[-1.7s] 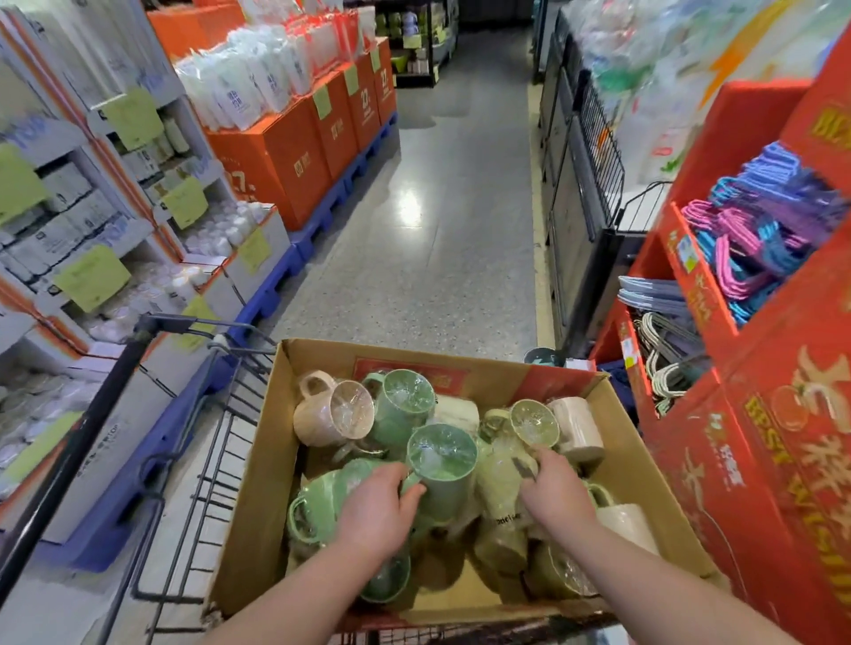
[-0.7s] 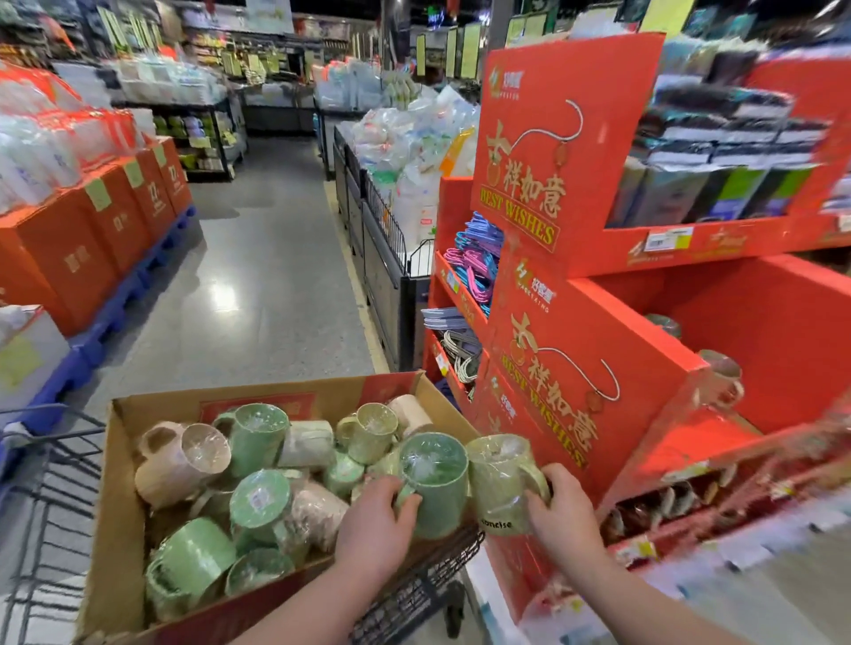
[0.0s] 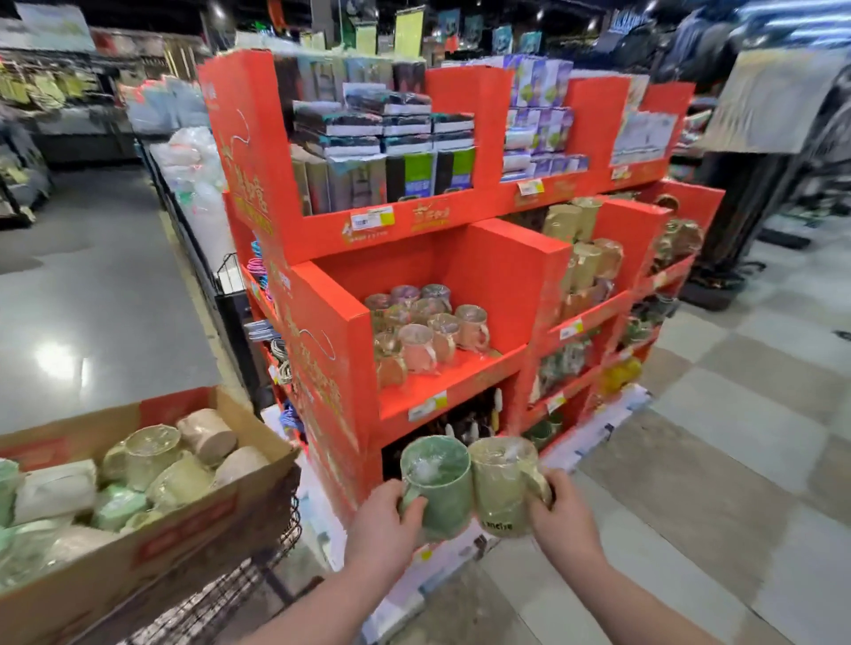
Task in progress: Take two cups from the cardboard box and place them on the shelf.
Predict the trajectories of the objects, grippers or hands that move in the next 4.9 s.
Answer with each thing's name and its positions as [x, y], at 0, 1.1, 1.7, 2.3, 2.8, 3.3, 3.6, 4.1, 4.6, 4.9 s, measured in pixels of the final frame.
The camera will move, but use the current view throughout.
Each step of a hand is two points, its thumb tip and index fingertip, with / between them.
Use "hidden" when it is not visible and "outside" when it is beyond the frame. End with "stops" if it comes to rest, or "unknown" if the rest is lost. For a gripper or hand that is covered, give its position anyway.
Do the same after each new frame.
green plastic-wrapped cup: [436, 484] [474, 354] [410, 356] [405, 383] [406, 378] [397, 379] stops
olive plastic-wrapped cup: [504, 484] [525, 358] [463, 330] [448, 343] [436, 359] [426, 372] [430, 367] [430, 356] [425, 365] [422, 367]
left hand: [418, 490]/[411, 503] [462, 359]/[458, 364] [402, 360]/[397, 361] [394, 392]/[381, 385] [414, 385]/[400, 364] [417, 380]/[394, 365] [408, 385]/[394, 365] [408, 385]/[394, 368] [403, 384]/[394, 374] [398, 386]/[391, 377]
right hand: [530, 490]/[528, 485] [548, 360]/[549, 359] [483, 328]/[484, 329] [465, 340]/[465, 336] [454, 356]/[455, 351] [441, 384]/[438, 378] [442, 372]/[448, 377] [431, 371]/[453, 369] [431, 372]/[418, 359] [427, 373]/[416, 359]

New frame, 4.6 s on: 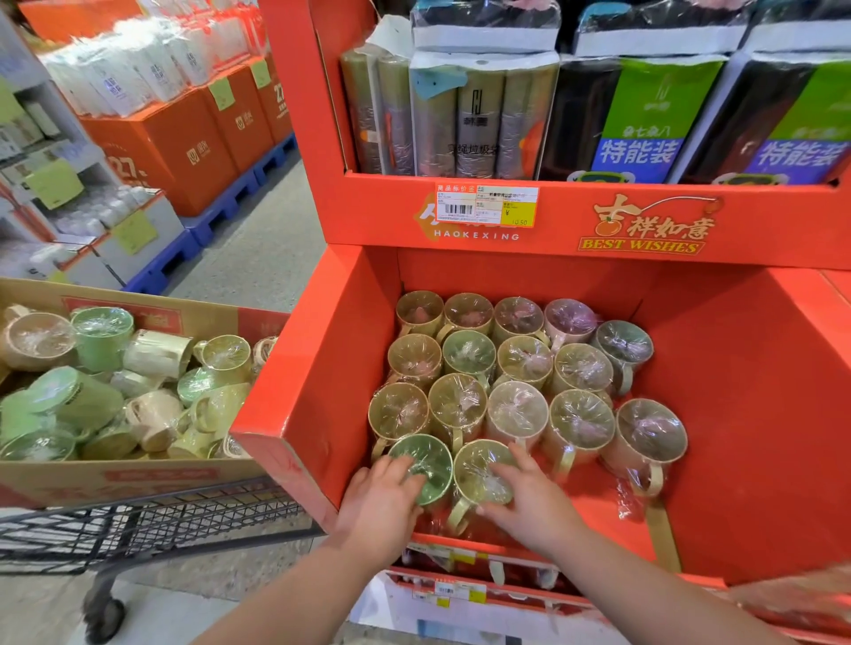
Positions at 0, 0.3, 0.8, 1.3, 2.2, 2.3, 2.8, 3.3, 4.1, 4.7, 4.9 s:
left hand: [418, 493]/[427, 461] [410, 491]/[423, 460] [420, 509]/[422, 457] [342, 589]/[352, 529] outside outside outside [7, 489]/[9, 461] [71, 411]/[90, 398] [85, 410]/[120, 394] [86, 407]/[119, 392]
right hand: [474, 504]/[486, 455] [471, 498]/[484, 452] [477, 496]/[484, 444] [409, 566]/[402, 505] outside outside [21, 565]/[31, 522] [114, 443]/[127, 414] [168, 408]/[186, 393] [203, 400]/[225, 383] [221, 402]/[238, 385]

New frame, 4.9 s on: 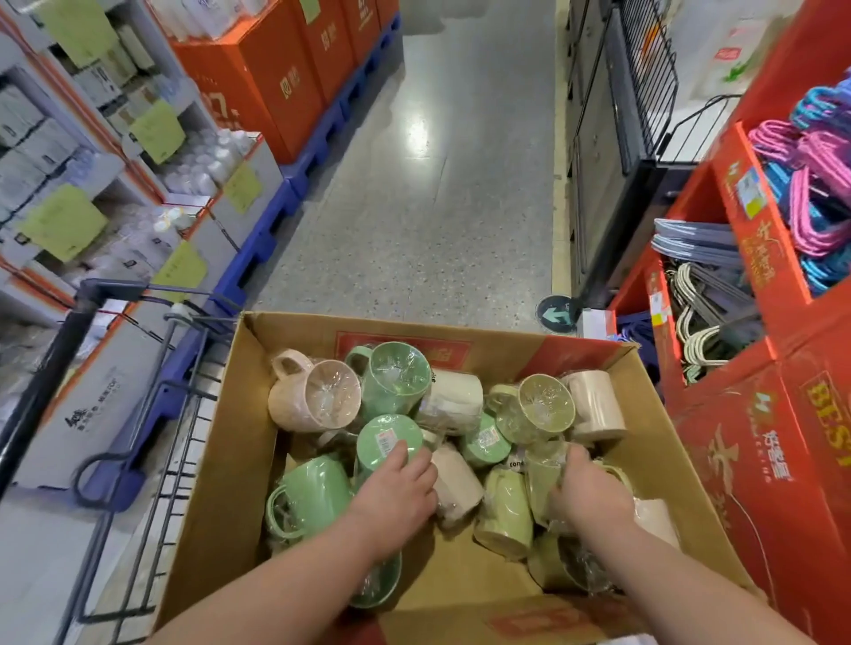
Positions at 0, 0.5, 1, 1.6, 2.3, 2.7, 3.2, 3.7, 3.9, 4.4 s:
light green plastic-wrapped cup: [388, 446] [421, 461] [510, 466] [671, 615] outside hidden hidden outside outside outside
olive plastic-wrapped cup: [548, 479] [549, 483] [600, 482] outside hidden hidden hidden outside outside outside
left hand: [415, 503]/[438, 473] [406, 496]/[410, 472] [481, 456]/[478, 445] [646, 619]/[641, 628] outside unknown
right hand: [569, 485]/[574, 455] [582, 486]/[583, 469] [629, 505]/[644, 499] outside unknown

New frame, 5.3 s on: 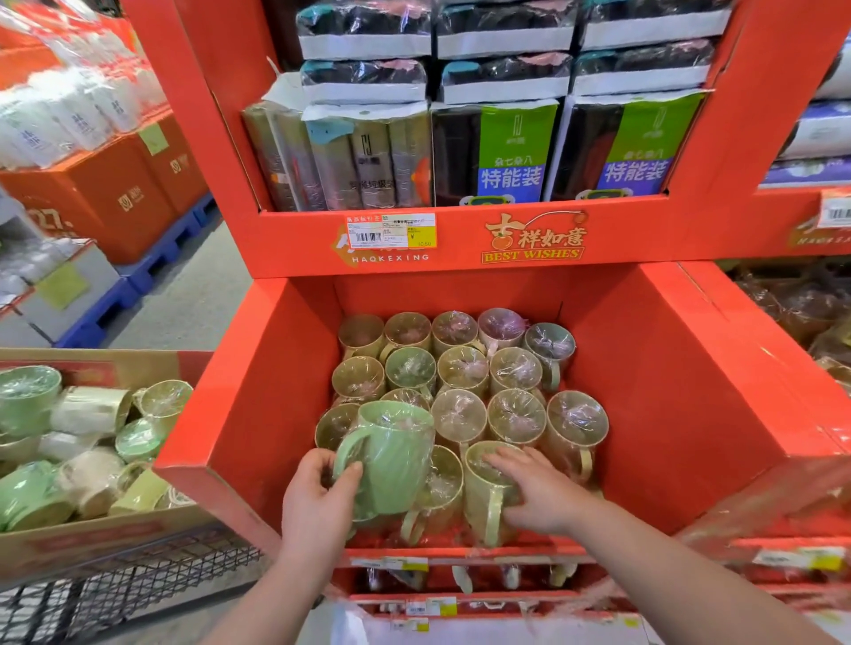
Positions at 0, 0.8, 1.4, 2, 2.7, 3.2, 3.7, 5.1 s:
light green plastic-wrapped cup: [394, 456] [396, 455] [493, 466] [580, 473] [573, 487] [556, 493] [551, 494] hidden
left hand: [354, 463]/[352, 473] [355, 462]/[353, 470] [449, 468]/[449, 468] [511, 491]/[509, 460] [480, 500]/[501, 475] [483, 502]/[503, 475] [482, 505]/[498, 478] outside
right hand: [508, 509]/[481, 447] [489, 517]/[490, 470] [513, 474]/[521, 404] [565, 488]/[580, 409] [578, 506]/[556, 424] [566, 520]/[542, 441] [566, 519]/[540, 440] outside

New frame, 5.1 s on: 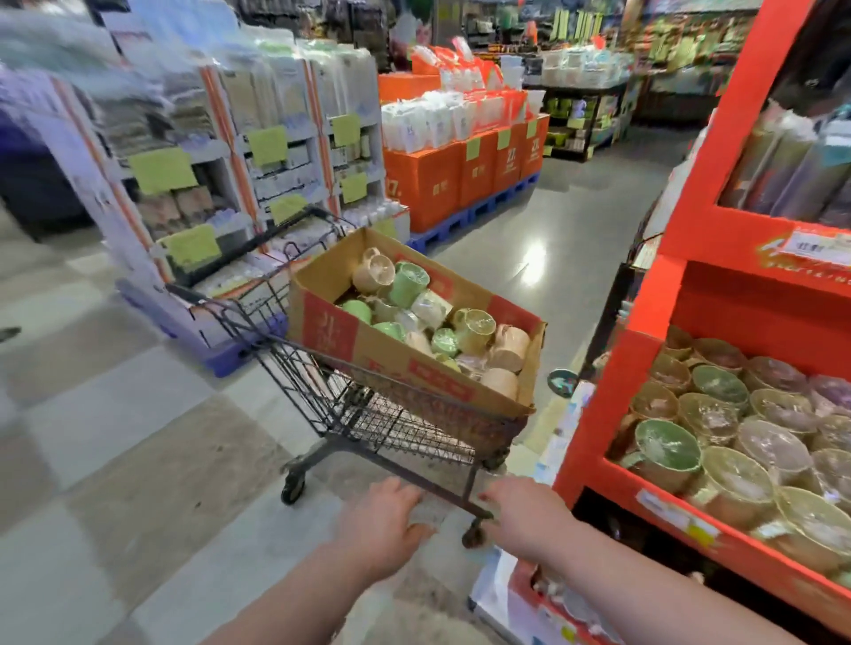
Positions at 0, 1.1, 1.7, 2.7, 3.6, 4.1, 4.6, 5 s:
pink plastic-wrapped cup: [374, 273] [374, 273] [374, 273] [382, 275] [382, 264] [379, 268] [402, 264] [433, 291]
green plastic-wrapped cup: [408, 283] [408, 283] [408, 283] [408, 283] [416, 280] [416, 282] [447, 285] [475, 314]
left hand: [428, 513]/[425, 485] [383, 366]/[379, 359] [402, 324]/[402, 323] [371, 257]/[382, 238] [368, 246]/[368, 247] [363, 248]/[364, 248] [383, 241]/[386, 241] [415, 268]/[418, 266]
right hand: [488, 510]/[486, 496] [415, 364]/[413, 362] [440, 336]/[441, 334] [404, 294]/[412, 291] [396, 275]/[425, 291] [403, 276]/[433, 284] [430, 282]/[469, 282] [452, 313]/[504, 309]

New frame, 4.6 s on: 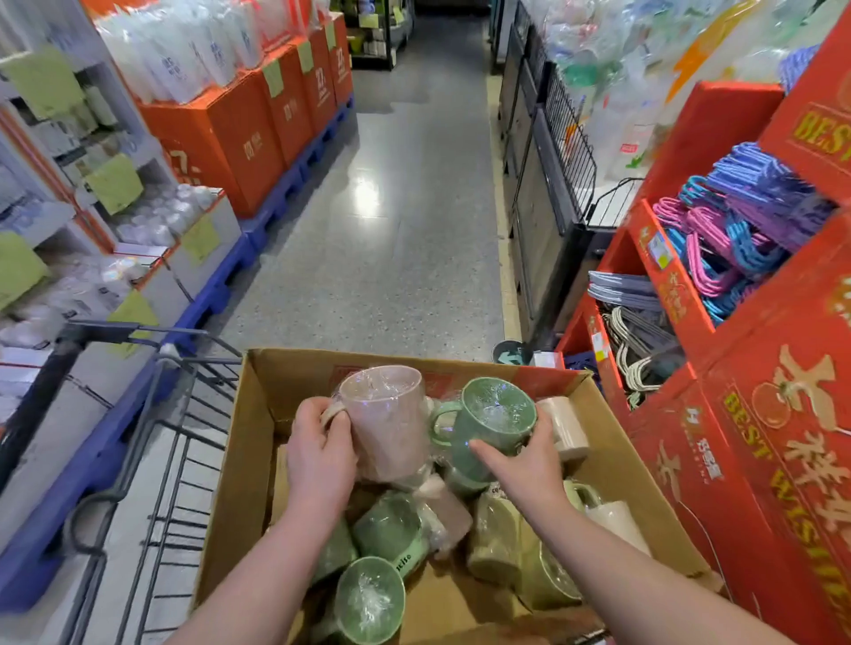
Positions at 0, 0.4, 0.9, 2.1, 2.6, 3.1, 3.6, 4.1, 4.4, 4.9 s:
pink plastic-wrapped cup: [386, 423] [516, 494] outside outside outside outside outside outside outside outside
green plastic-wrapped cup: [491, 427] [643, 529] outside outside outside outside outside outside outside outside
left hand: [337, 409]/[342, 402] [471, 473]/[478, 470] outside outside outside outside outside outside outside outside
right hand: [466, 443]/[521, 402] [614, 557]/[688, 493] outside unknown

